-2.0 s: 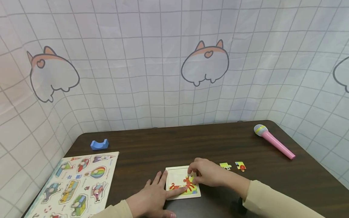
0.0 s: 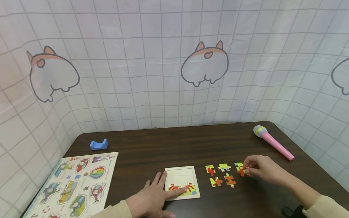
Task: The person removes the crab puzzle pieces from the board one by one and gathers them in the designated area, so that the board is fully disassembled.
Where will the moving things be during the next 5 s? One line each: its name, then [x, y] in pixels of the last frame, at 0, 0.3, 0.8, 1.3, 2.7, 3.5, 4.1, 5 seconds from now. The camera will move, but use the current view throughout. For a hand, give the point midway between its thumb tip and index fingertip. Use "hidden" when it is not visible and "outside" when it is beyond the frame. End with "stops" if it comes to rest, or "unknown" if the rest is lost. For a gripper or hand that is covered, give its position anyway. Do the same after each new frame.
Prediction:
orange and yellow crab puzzle edge piece: [243, 172] [247, 178] stops
right hand: [241, 169] [244, 174] [242, 175] [243, 175] [244, 177] [244, 177] [202, 178] [188, 185]

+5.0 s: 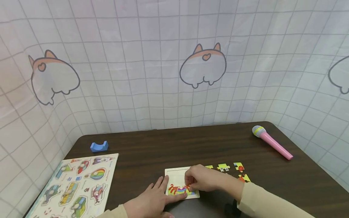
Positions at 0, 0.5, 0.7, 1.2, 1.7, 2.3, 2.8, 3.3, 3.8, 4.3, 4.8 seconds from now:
yellow puzzle corner piece with red crab legs: [172, 190] [172, 190] [172, 190] [172, 189] [172, 188] [208, 171] [220, 194] stops
right hand: [188, 185] [175, 183] [174, 184] [173, 185] [171, 186] [204, 169] [216, 186] [218, 190] [221, 194] stops

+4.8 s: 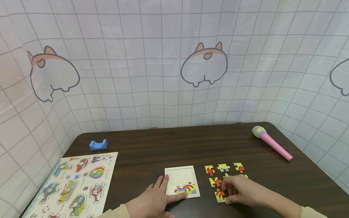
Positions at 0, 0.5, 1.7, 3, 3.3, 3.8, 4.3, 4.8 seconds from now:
rainbow-striped puzzle edge piece: [181, 189] [181, 189] [182, 190] [184, 181] [206, 173] [239, 193] [236, 194] [236, 194]
right hand: [221, 194] [219, 191] [182, 185] [183, 180] [204, 171] [235, 186] [232, 188] [235, 191]

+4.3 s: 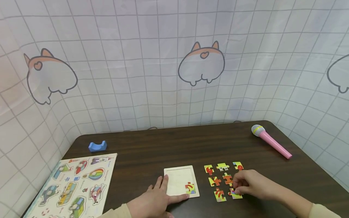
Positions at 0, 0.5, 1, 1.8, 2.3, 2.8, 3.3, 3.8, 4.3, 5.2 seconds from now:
yellow and blue puzzle corner piece with crab legs: [190, 189] [190, 189] [190, 189] [190, 189] [190, 189] [190, 189] [190, 188] [232, 175] [253, 189] [251, 190]
right hand: [231, 187] [234, 190] [233, 190] [231, 188] [201, 186] [190, 187] [189, 182] [226, 172] [249, 184] [250, 189]

